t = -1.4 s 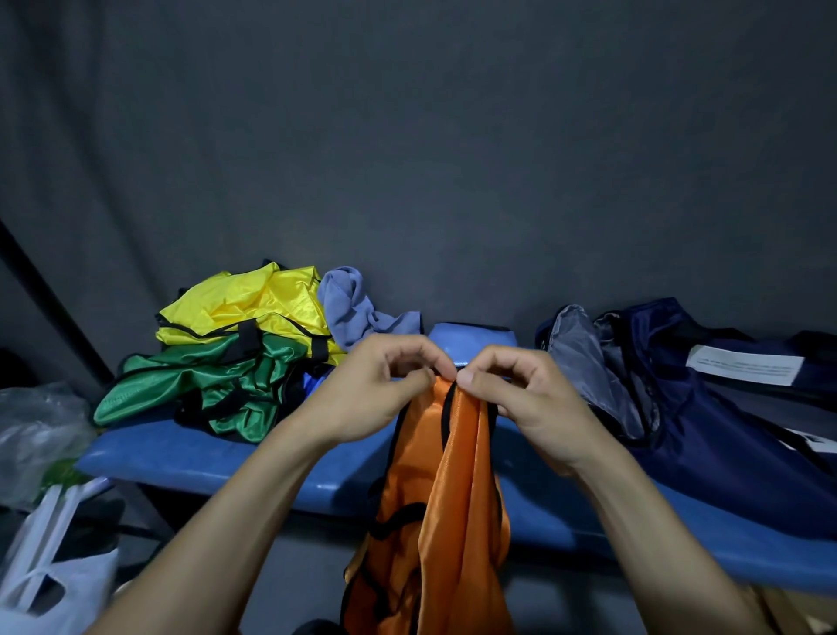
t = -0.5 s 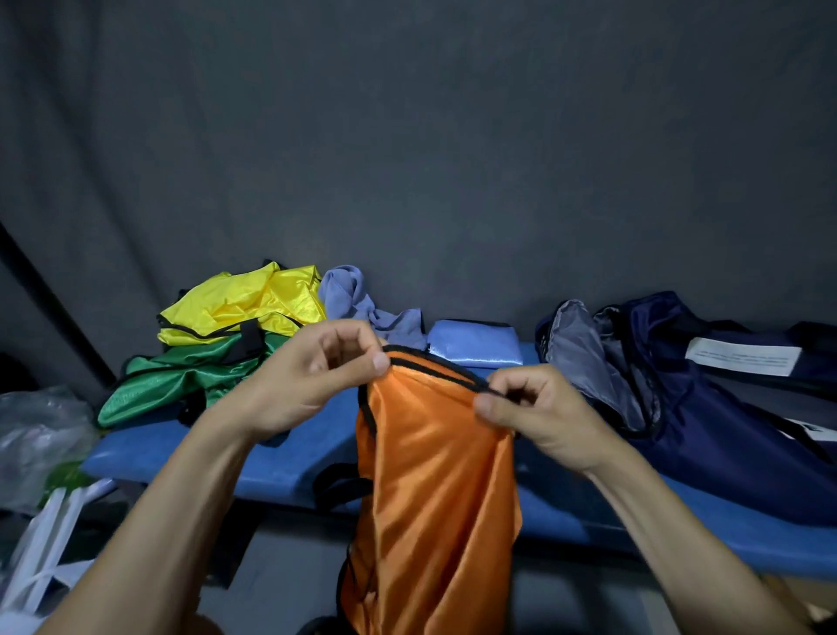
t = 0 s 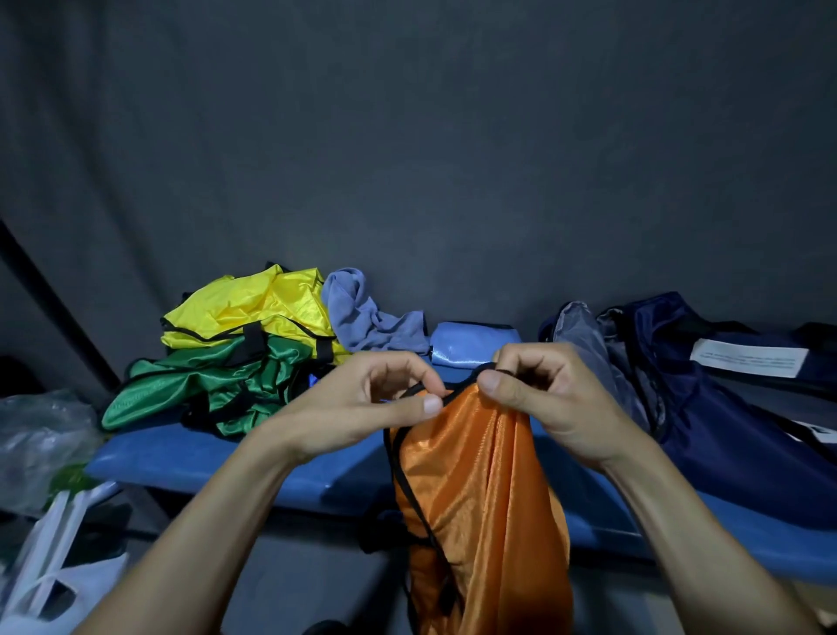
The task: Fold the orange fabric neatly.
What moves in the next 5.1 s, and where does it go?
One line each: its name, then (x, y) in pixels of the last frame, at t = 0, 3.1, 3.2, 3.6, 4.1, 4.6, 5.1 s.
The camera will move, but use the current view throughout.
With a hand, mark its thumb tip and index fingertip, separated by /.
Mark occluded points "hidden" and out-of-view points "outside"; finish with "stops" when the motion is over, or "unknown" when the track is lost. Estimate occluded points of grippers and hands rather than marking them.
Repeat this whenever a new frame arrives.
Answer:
orange satin vest with black trim: (487, 504) (445, 494) (446, 500) (449, 543) (444, 538) (445, 514) (478, 520)
right hand: (479, 375)/(509, 405) (625, 403)/(601, 395) (600, 390)/(592, 386) (463, 402)/(467, 398) (463, 398)/(463, 375) (488, 400)/(472, 377) (522, 395)/(495, 374)

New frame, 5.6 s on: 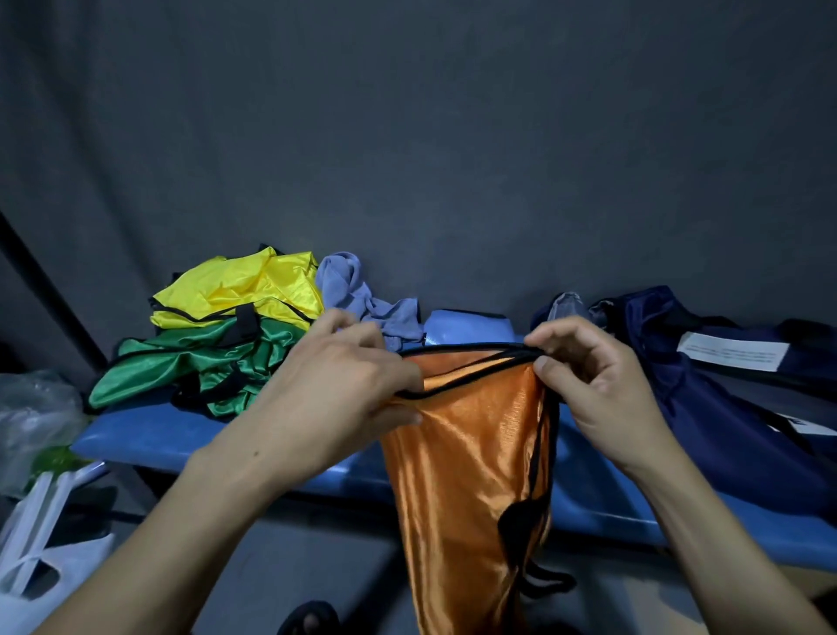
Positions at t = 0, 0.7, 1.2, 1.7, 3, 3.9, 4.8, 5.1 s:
orange satin vest with black trim: (471, 484) (490, 493) (479, 491) (478, 489) (473, 484) (511, 481) outside outside
left hand: (423, 425)/(409, 399) (464, 462)/(444, 448) (469, 412)/(468, 399) (409, 431)/(387, 439) (376, 387)/(406, 389) (435, 355)/(382, 377) unknown
right hand: (535, 362)/(528, 347) (540, 355)/(529, 349) (506, 370)/(496, 361) (534, 360)/(525, 356) (546, 371)/(531, 361) (613, 265)/(611, 236) outside (787, 176)/(741, 133)

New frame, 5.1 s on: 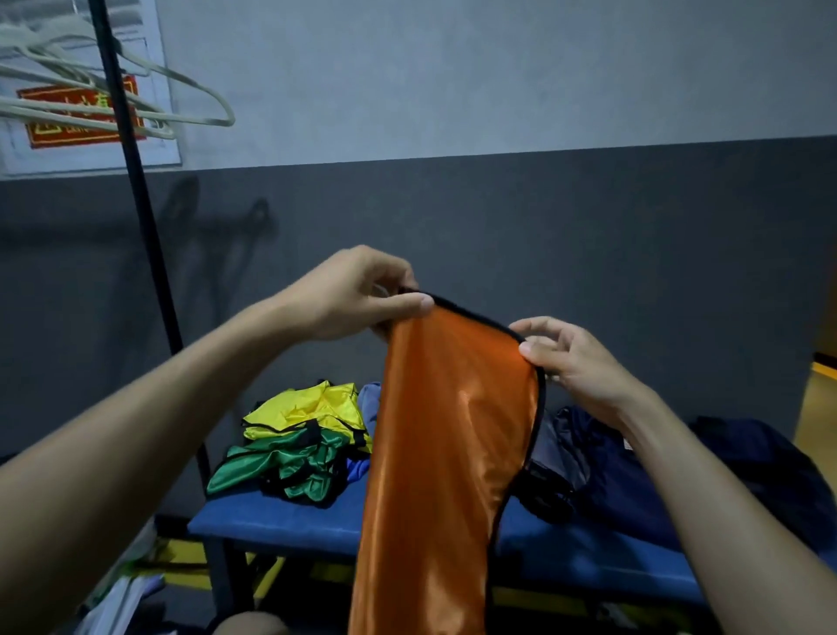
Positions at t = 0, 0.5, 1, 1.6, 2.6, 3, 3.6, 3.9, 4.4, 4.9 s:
orange satin vest with black trim: (442, 478) (531, 457) (427, 424) (391, 481) (417, 467) (423, 464) (419, 463) (417, 463) (413, 463) (410, 458)
left hand: (434, 303)/(406, 313) (480, 363)/(471, 372) (345, 379)/(343, 393) (352, 426)/(351, 417) (532, 522)/(533, 513) (541, 466)/(539, 470) (520, 439)/(520, 441) (533, 453)/(528, 456) (529, 433)/(527, 443) (519, 436)/(531, 431)
right hand: (518, 348)/(508, 336) (571, 308)/(559, 299) (384, 361)/(374, 355) (350, 399)/(343, 388) (565, 497)/(578, 505) (542, 481)/(547, 477) (544, 454)/(547, 466) (539, 450)/(539, 462) (587, 527)/(580, 507) (543, 466)/(532, 454)

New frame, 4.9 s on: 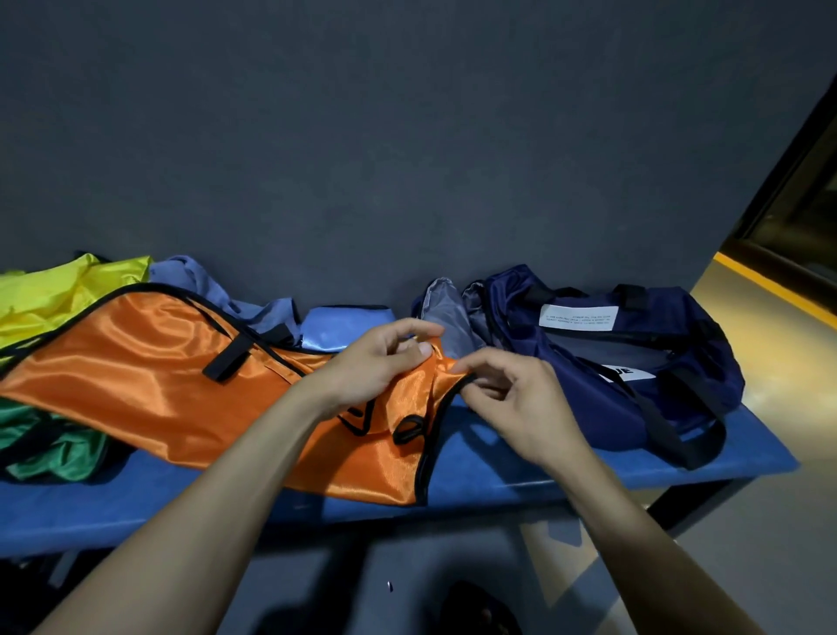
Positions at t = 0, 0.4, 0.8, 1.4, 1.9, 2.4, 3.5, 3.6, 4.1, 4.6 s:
orange satin vest with black trim: (242, 403) (234, 405) (235, 405) (242, 408) (256, 407) (263, 414) (303, 433) (308, 431) (310, 445) (312, 443)
left hand: (429, 344)/(446, 333) (428, 356)/(431, 359) (427, 362)/(439, 353) (462, 338)/(459, 330) (485, 319)/(473, 319) (454, 483)/(435, 445) (355, 353)/(347, 358) (351, 328)/(346, 331) (367, 383)/(370, 366) (357, 364)/(359, 358)
right hand: (466, 388)/(451, 374) (456, 357)/(460, 373) (447, 372)/(445, 374) (487, 336)/(479, 350) (472, 329)/(478, 354) (490, 355)/(497, 371) (498, 356)/(520, 390) (503, 353)/(524, 390) (528, 359)/(533, 391) (536, 363)/(541, 397)

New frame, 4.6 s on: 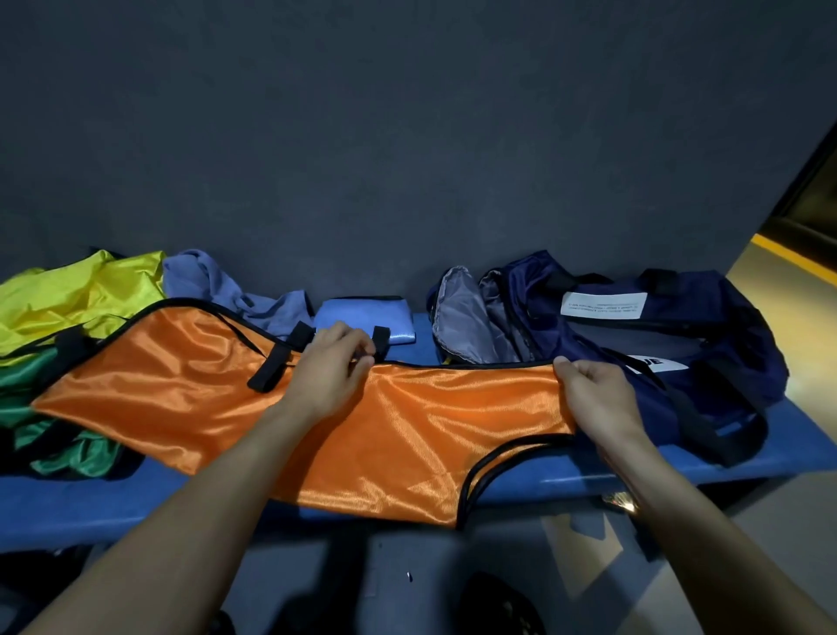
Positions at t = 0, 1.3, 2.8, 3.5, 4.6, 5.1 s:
orange satin vest with black trim: (327, 439) (342, 444) (354, 444) (370, 465) (320, 454) (325, 446)
left hand: (371, 358)/(373, 351) (280, 366)/(276, 371) (362, 398)/(368, 373) (361, 416)/(364, 407) (248, 353)/(247, 380) (238, 344)/(231, 378)
right hand: (559, 355)/(565, 391) (542, 316)/(550, 360) (601, 326)/(604, 369) (515, 273)/(518, 318) (378, 416)/(384, 386) (425, 379)/(415, 374)

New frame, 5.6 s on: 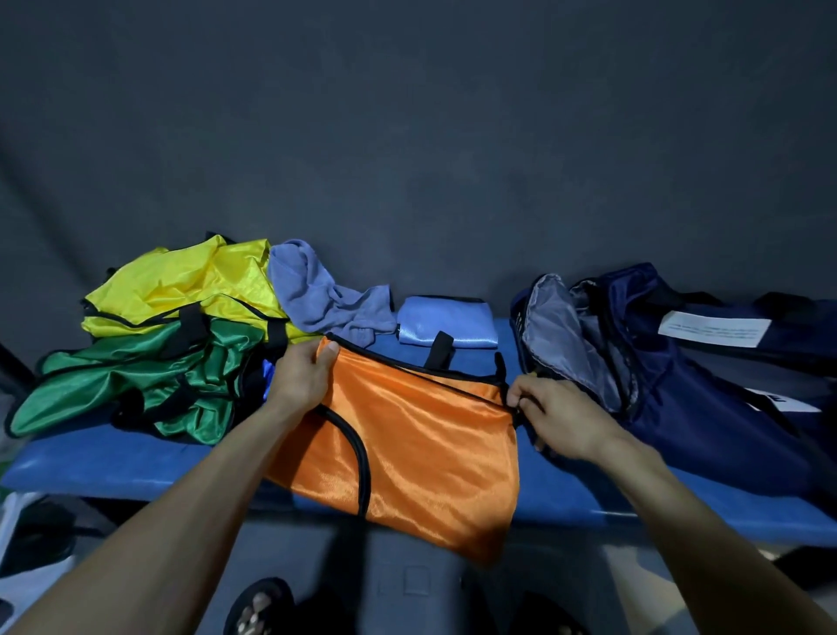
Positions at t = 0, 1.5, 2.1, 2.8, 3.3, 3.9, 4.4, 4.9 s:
orange satin vest with black trim: (403, 445) (401, 428) (395, 415) (394, 427) (410, 450) (354, 455) (334, 431) (343, 436)
left hand: (331, 338)/(326, 369) (315, 330)/(316, 358) (311, 324)/(301, 343) (409, 382)/(402, 355) (442, 447)/(434, 389) (354, 333)/(376, 367) (319, 386)/(327, 393) (319, 388)/(327, 394)
right hand: (527, 398)/(514, 409) (518, 368)/(490, 324) (505, 346)/(491, 338) (477, 384)/(506, 409) (489, 412)/(489, 423) (349, 369)/(358, 346) (322, 522)/(351, 477) (399, 539)/(379, 521)

